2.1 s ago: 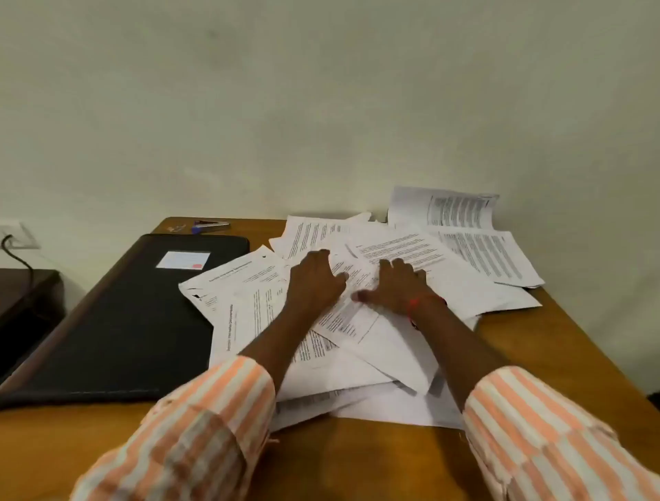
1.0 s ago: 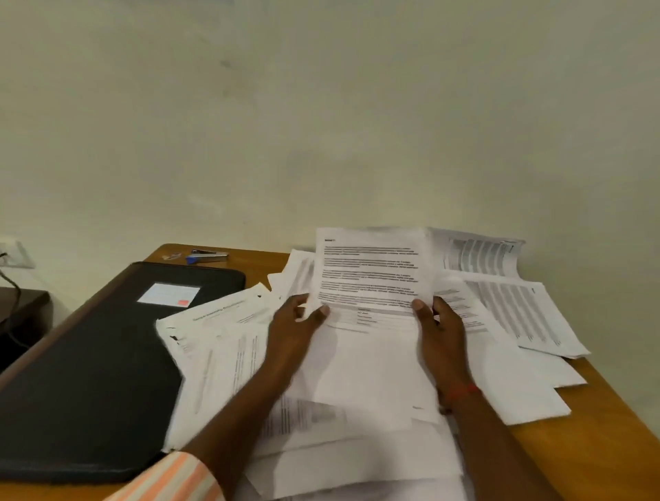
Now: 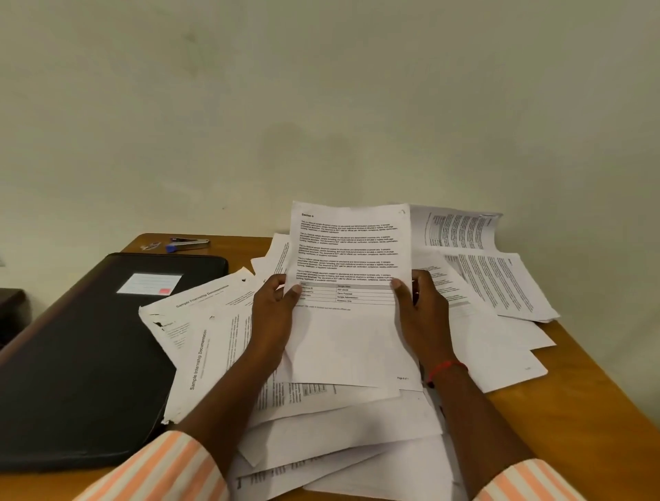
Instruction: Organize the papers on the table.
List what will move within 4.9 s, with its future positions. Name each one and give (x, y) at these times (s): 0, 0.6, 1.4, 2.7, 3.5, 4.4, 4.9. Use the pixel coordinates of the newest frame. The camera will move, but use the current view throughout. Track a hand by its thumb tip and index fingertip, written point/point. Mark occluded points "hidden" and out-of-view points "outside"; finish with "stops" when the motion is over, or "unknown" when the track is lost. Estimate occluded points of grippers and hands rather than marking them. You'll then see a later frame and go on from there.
printed sheet with text and table: (349, 294) (351, 298) (335, 290) (283, 286) (231, 318) (223, 313) (206, 325)
printed sheet with text and table: (480, 331) (465, 332) (465, 257) (354, 290) (309, 334) (309, 351) (260, 328)
printed sheet with text and table: hidden hidden hidden hidden (398, 319) (383, 257) (346, 314)
left hand: (295, 281)/(288, 273) (295, 283)/(289, 278) (279, 281)/(275, 277) (283, 275)/(280, 271) (321, 328)/(323, 304) (300, 273)/(316, 287) (336, 317)/(324, 292)
right hand: (396, 280)/(402, 290) (435, 294)/(462, 294) (504, 277)/(510, 274) (411, 286)/(414, 282) (409, 306)/(430, 300) (415, 291)/(411, 272) (407, 294)/(399, 273)

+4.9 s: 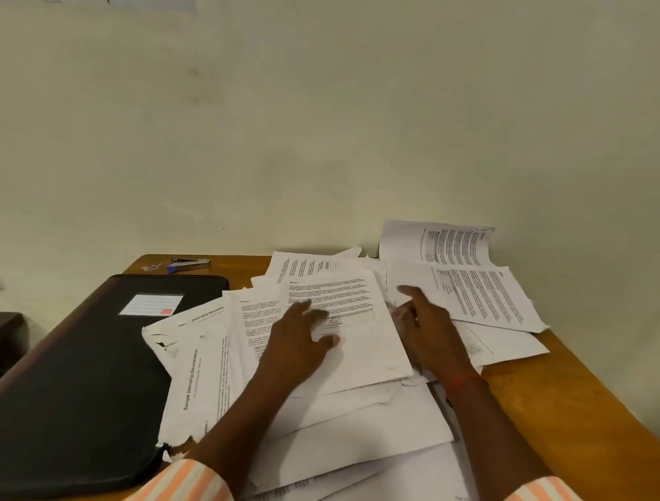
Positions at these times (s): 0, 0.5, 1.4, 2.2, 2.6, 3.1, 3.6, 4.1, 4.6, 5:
printed sheet with text and table: (263, 346) (260, 342) (197, 366) stops
printed sheet with text and table: (345, 331) (338, 333) (337, 332) (238, 327) stops
printed sheet with text and table: (469, 296) (470, 320) (465, 314) (465, 314) (465, 314) (465, 314) (453, 319) (396, 321) (385, 317) (390, 324)
curled printed sheet: (435, 244) (435, 244) (427, 238) (338, 279) (331, 309) (337, 327) (329, 340) (299, 366) stops
left hand: (336, 333)/(324, 309) (344, 336)/(333, 320) (349, 329)/(338, 310) (340, 296)/(340, 281) (288, 282)/(345, 288) (298, 287)/(301, 276) (287, 298)/(286, 291) (351, 341)/(339, 314) (363, 339)/(347, 317) (365, 344)/(351, 325)
right hand: (405, 309)/(396, 289) (419, 292)/(430, 296) (435, 265)/(426, 265) (360, 308)/(368, 286) (355, 326)/(383, 310) (380, 324)/(384, 315) (412, 310)/(420, 320) (422, 309)/(430, 303) (417, 319)/(428, 318) (445, 309)/(459, 307)

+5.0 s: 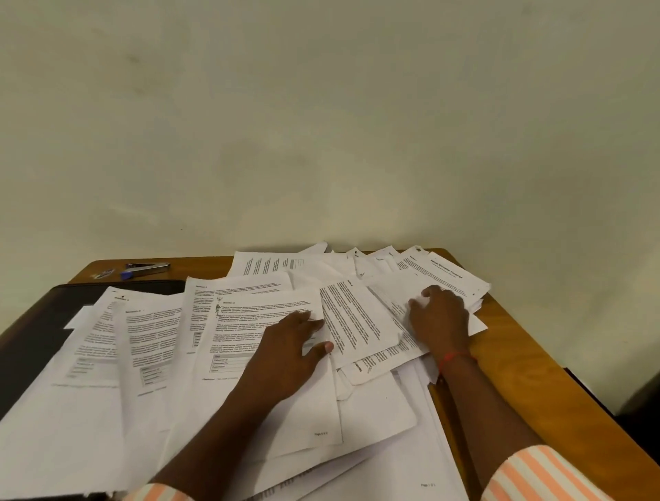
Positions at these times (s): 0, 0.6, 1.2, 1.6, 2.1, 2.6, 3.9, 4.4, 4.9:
printed sheet with text and table: (150, 382) (150, 382) (150, 382) (150, 382) (147, 394) (212, 364) (262, 327) (283, 355) (230, 414)
curled printed sheet: (266, 370) (265, 375) (285, 438) stops
Sample Education Transcript title sheet: (443, 277) (435, 270) (304, 271) (292, 329) (288, 342) (300, 339) (378, 269) (424, 244) (291, 351)
left hand: (330, 342)/(318, 323) (333, 344)/(325, 322) (263, 282)/(210, 256) (267, 303)/(267, 297) (201, 315)/(153, 313) (203, 317)/(203, 299) (209, 299)/(203, 280) (233, 306)/(223, 281) (249, 305)/(229, 282)
right hand: (410, 300)/(423, 298) (474, 272)/(480, 266) (387, 186)/(389, 194) (350, 281)/(359, 275) (349, 319)/(352, 310) (357, 315)/(359, 307) (411, 288)/(414, 282) (460, 278)/(459, 280) (350, 316)/(355, 314)

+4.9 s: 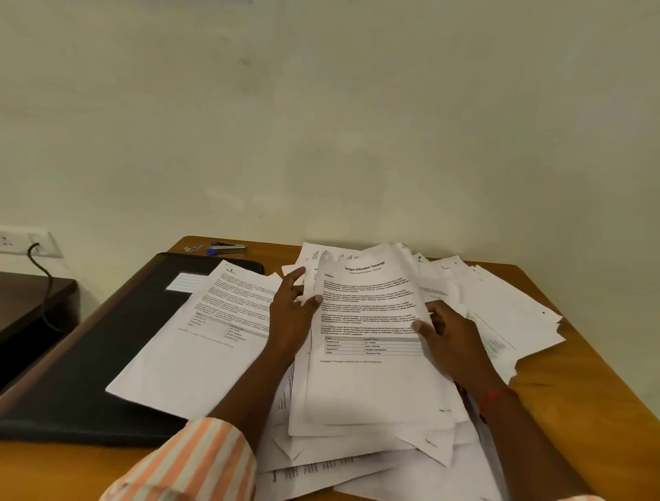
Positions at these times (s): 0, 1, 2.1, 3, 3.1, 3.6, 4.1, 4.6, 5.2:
printed sheet with text and table: hidden (413, 299) (413, 289) (518, 263) (516, 258) (442, 287) (421, 297) (422, 291) hidden
Sample Education Transcript title sheet: (373, 339) (355, 396) (360, 385) (360, 364) (360, 360) (354, 352) (228, 298) (371, 337) (411, 233)
left hand: (320, 293)/(303, 269) (330, 329)/(331, 317) (335, 318)/(338, 307) (322, 307)/(325, 298) (323, 305)/(324, 295) (323, 294)/(314, 281) (281, 288)/(273, 281) (311, 284)/(304, 272) (340, 264)/(333, 248)
right hand: (415, 319)/(420, 318) (421, 335)/(430, 324) (435, 320)/(445, 333) (557, 307)/(556, 304) (534, 301)/(535, 295) (489, 300)/(491, 298) (468, 300)/(470, 293) (424, 300)/(419, 311) (442, 288)/(465, 265)

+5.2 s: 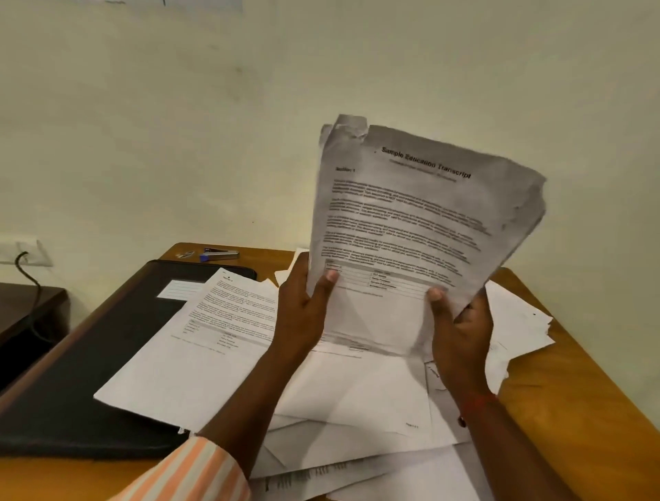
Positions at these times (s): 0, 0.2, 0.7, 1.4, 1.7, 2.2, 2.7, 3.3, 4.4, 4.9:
printed sheet with text and table: hidden hidden hidden (441, 315) (440, 314) (438, 299) (489, 248) (384, 371) (454, 295) (429, 307)
Sample Education Transcript title sheet: (402, 238) (378, 262) (364, 260) (350, 316) (354, 318) (355, 317) (355, 319) (358, 255) (291, 262) (356, 305)
left hand: (332, 269)/(325, 253) (326, 279)/(317, 263) (328, 292)/(314, 274) (317, 309)/(318, 294) (316, 309)/(318, 294) (316, 308)/(316, 293) (319, 308)/(318, 293) (325, 296)/(332, 298) (261, 280)/(259, 272) (312, 287)/(318, 281)
right hand: (433, 292)/(456, 269) (413, 301)/(427, 281) (395, 314)/(404, 291) (435, 310)/(447, 321) (434, 329)/(462, 336) (442, 318)/(440, 323) (521, 301)/(541, 286) (428, 308)/(433, 291) (486, 312)/(489, 307) (432, 308)/(426, 296)

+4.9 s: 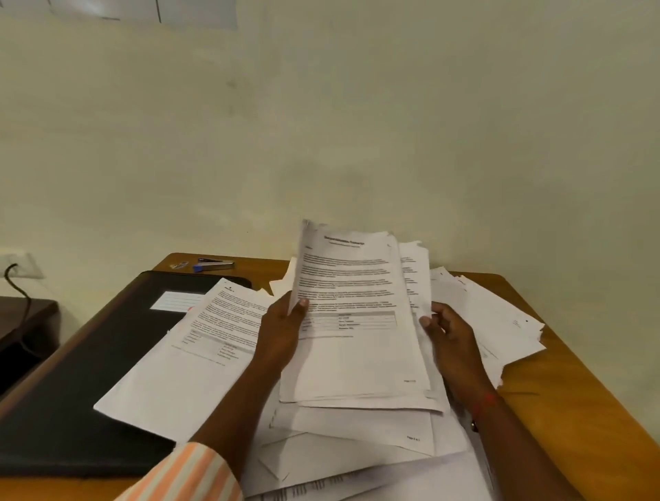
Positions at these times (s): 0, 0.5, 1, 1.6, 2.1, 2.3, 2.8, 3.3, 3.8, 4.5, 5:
curled printed sheet: (356, 424) (356, 424) (356, 424) (356, 424) (356, 424) (356, 424) (356, 424) (356, 424) (356, 424) (362, 368) (373, 364)
Sample Education Transcript title sheet: (351, 315) (362, 289) (364, 285) (373, 277) (364, 293) (368, 290) (371, 288) (374, 270) (369, 290) (267, 282) (266, 285)
left hand: (306, 297)/(312, 291) (315, 287)/(311, 275) (316, 287)/(307, 276) (326, 298)/(323, 286) (321, 294)/(326, 293) (310, 283)/(322, 285) (308, 283)/(318, 286) (324, 289)/(316, 279) (319, 293)/(315, 279) (284, 299)/(308, 288) (284, 296)/(312, 285)
right hand: (426, 316)/(420, 304) (418, 309)/(418, 294) (401, 322)/(403, 302) (388, 331)/(394, 316) (389, 332)/(394, 313) (394, 326)/(398, 307) (403, 325)/(402, 305) (405, 314)/(420, 295) (407, 313)/(418, 296) (386, 340)/(420, 347) (414, 331)/(421, 329)

